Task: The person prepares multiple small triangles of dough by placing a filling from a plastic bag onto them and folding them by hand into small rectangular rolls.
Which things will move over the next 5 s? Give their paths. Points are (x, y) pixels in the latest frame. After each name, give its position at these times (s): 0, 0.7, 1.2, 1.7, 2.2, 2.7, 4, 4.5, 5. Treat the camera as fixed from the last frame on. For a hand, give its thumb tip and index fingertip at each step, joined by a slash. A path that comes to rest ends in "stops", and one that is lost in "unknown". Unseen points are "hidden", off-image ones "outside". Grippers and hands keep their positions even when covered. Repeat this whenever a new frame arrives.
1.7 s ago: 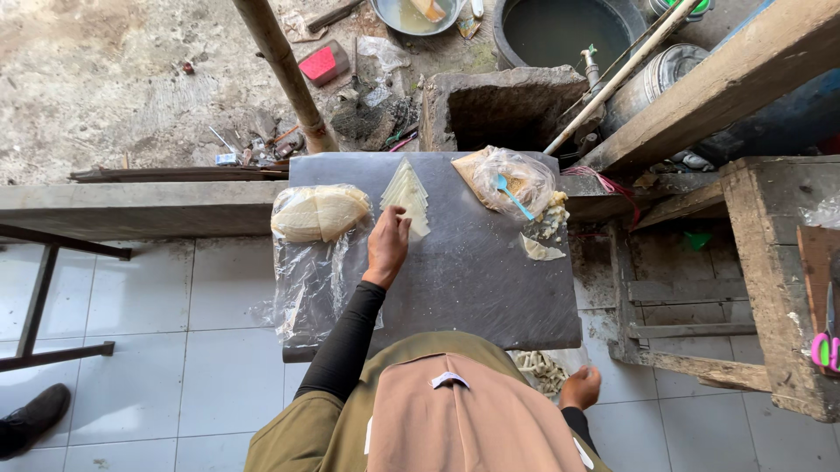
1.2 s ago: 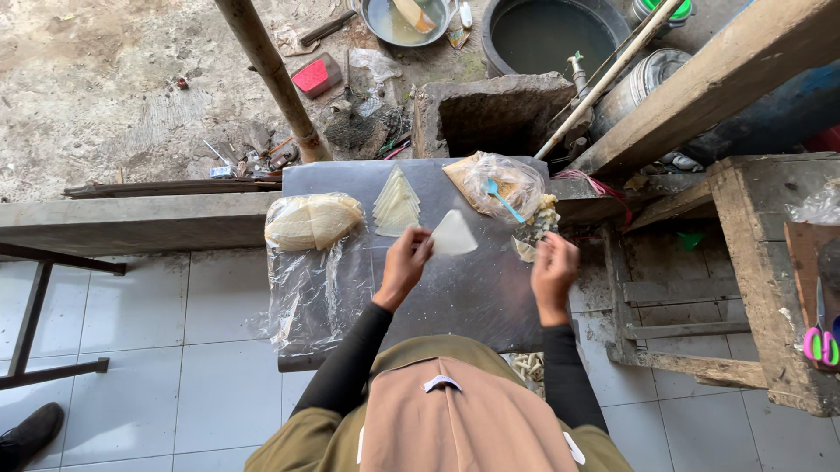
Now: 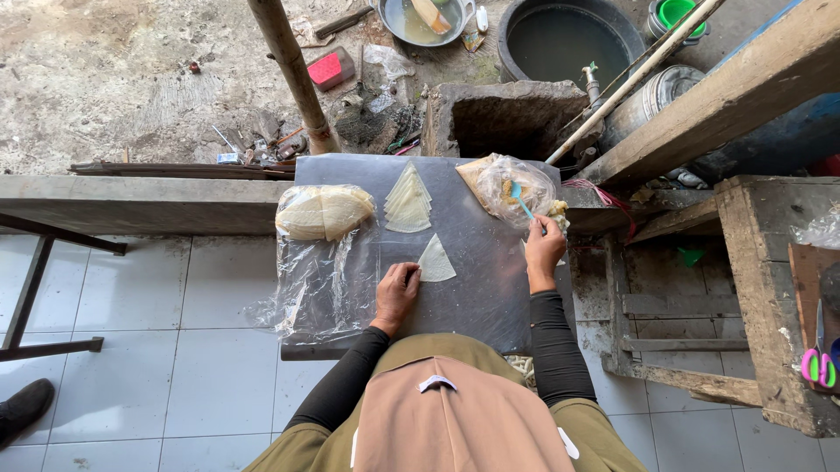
small blue plastic spoon: (522, 203) (495, 242) (447, 267) (458, 261) (528, 206) (509, 200) stops
right hand: (536, 219)/(535, 217) (516, 259)/(514, 254) (470, 278)/(469, 270) (483, 270)/(484, 266) (538, 218)/(541, 213) (452, 282)/(452, 267) (433, 279)/(431, 267) (434, 273)/(431, 265) (435, 262)/(434, 257)

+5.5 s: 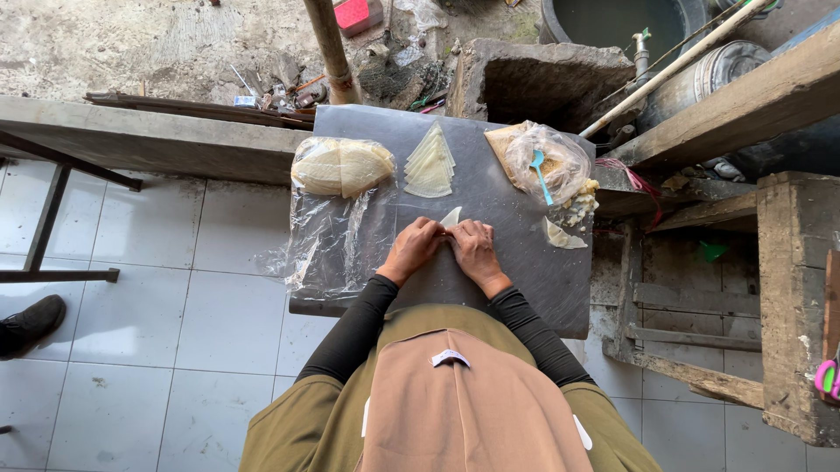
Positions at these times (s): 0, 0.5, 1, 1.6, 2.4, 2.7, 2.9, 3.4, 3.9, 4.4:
triangular dough wrapper: (450, 222) (451, 220) (450, 220) (446, 220) (441, 223) (444, 216) (444, 218) (520, 254) hidden hidden
triangular dough wrapper: hidden hidden hidden hidden hidden hidden hidden hidden (434, 175) (492, 185)
left hand: (442, 238)/(439, 231) (439, 229)/(434, 225) (439, 225)/(435, 224) (438, 229)/(434, 227) (432, 226)/(431, 219) (429, 226)/(427, 216) (428, 224)/(425, 214) (417, 191)/(406, 183) (417, 185)/(410, 185) (489, 176)/(485, 171)
right hand: (449, 237)/(447, 231) (446, 234)/(450, 229) (447, 231)/(450, 228) (450, 231)/(450, 222) (438, 236)/(448, 203) (439, 226)/(453, 191) (447, 225)/(452, 210) (521, 262)/(528, 254) (576, 359)/(577, 367) (636, 333)/(648, 332)

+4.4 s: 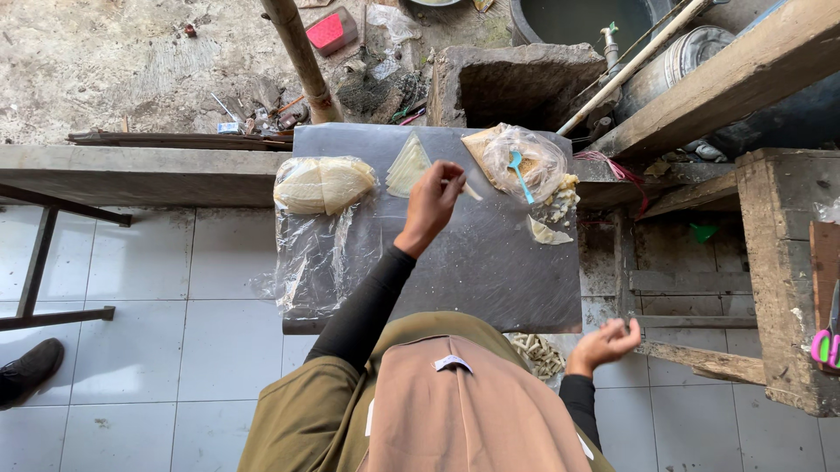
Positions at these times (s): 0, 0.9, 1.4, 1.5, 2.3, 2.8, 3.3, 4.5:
small blue plastic spoon: (520, 176) (509, 181) (524, 184) (528, 193) (452, 245) (454, 246) (513, 196) (509, 176)
triangular dough wrapper: (466, 189) (438, 239) stops
left hand: (462, 180)/(457, 176) (421, 248)/(418, 244) (419, 248)/(416, 244) (419, 248)/(416, 244) (417, 245)/(413, 241) (416, 246)/(413, 242) (417, 244)/(413, 239) (422, 245)/(421, 237)
right hand: (624, 319)/(636, 317) (519, 194)/(520, 190) (539, 206)/(537, 204) (542, 215)/(540, 212) (479, 257)/(476, 249) (483, 259)/(477, 250) (530, 224)/(534, 220) (452, 253)/(451, 246)

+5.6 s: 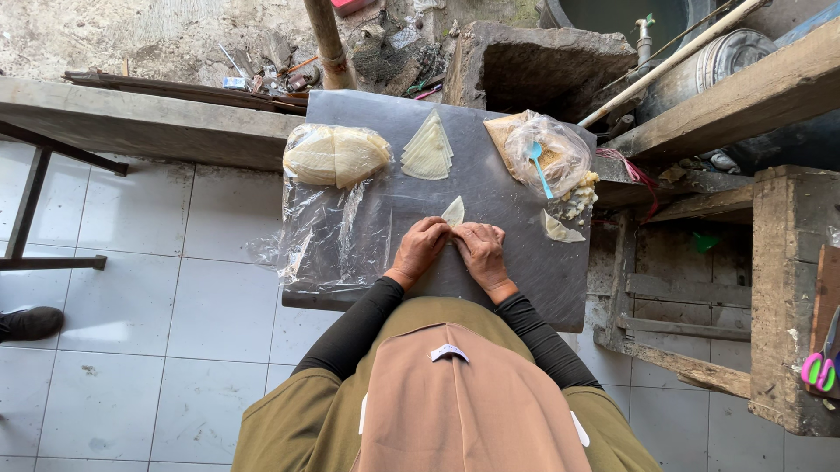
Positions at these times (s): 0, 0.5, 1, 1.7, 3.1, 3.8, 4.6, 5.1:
left hand: (447, 235)/(446, 230) (448, 243)/(448, 230) (448, 237)/(448, 228) (445, 225)/(442, 221) (446, 223)/(440, 219) (443, 220)/(440, 216) (438, 213)/(437, 206) (437, 214)/(437, 206)
right hand: (454, 239)/(454, 229) (459, 241)/(455, 230) (459, 236)/(455, 228) (452, 236)/(453, 228) (452, 227)/(455, 225) (455, 222)/(455, 218) (470, 212)/(464, 186) (461, 213)/(462, 198)

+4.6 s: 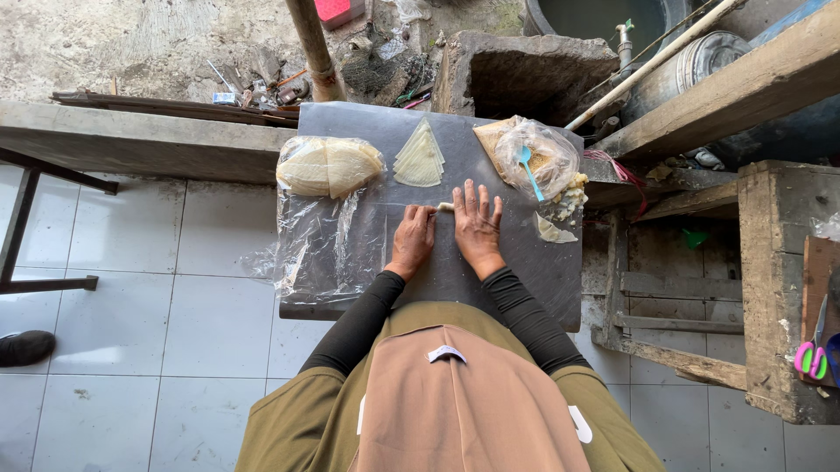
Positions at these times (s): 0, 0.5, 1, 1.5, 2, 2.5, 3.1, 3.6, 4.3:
triangular dough wrapper: (446, 207) (448, 204) (463, 204) hidden hidden hidden hidden hidden hidden
triangular dough wrapper: hidden hidden hidden (425, 167) (426, 166) (468, 165) (438, 213) (477, 197) (452, 235)
left hand: (434, 217)/(433, 210) (433, 218)/(433, 210) (430, 214)/(429, 207) (404, 184)/(396, 176) (422, 173)/(415, 176) (450, 173)/(452, 178) (427, 226)/(421, 234) (462, 209)/(459, 206) (432, 235)/(428, 234)
right hand: (465, 215)/(459, 190) (457, 216)/(458, 201) (465, 209)/(469, 204) (584, 344)/(592, 346) (610, 333)/(620, 330) (556, 221)/(569, 214) (551, 188)/(554, 182) (543, 194)/(542, 191) (548, 199)/(547, 197)

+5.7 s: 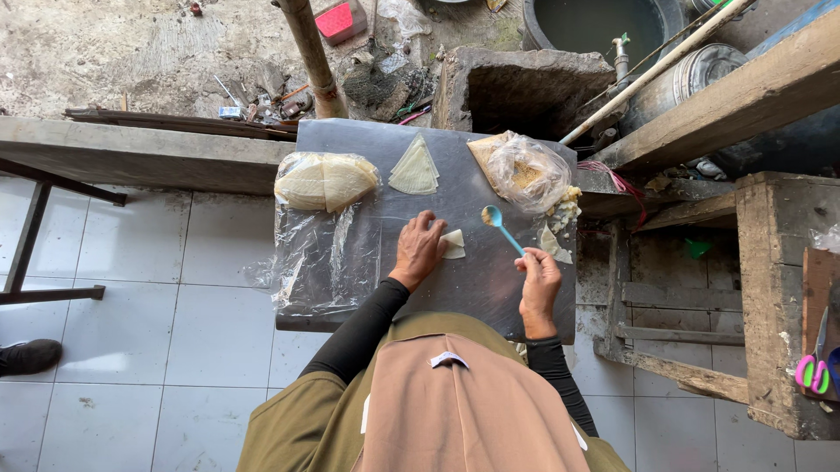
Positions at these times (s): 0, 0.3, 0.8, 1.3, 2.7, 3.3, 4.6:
small blue plastic spoon: (504, 231) (486, 240) (464, 243) (463, 242) (527, 182) stops
triangular dough wrapper: (453, 244) (452, 235) (443, 232) stops
left hand: (444, 241)/(442, 224) (449, 227)/(445, 228) (420, 236)/(413, 229) (425, 238)/(417, 236) (430, 244)/(429, 238) (433, 246)/(434, 240) (437, 254)/(438, 242)
right hand: (529, 253)/(525, 250) (513, 262)/(509, 258) (491, 259)/(490, 255) (487, 256)/(488, 248) (458, 250)/(452, 244) (449, 243)/(451, 236) (447, 245)/(445, 239)

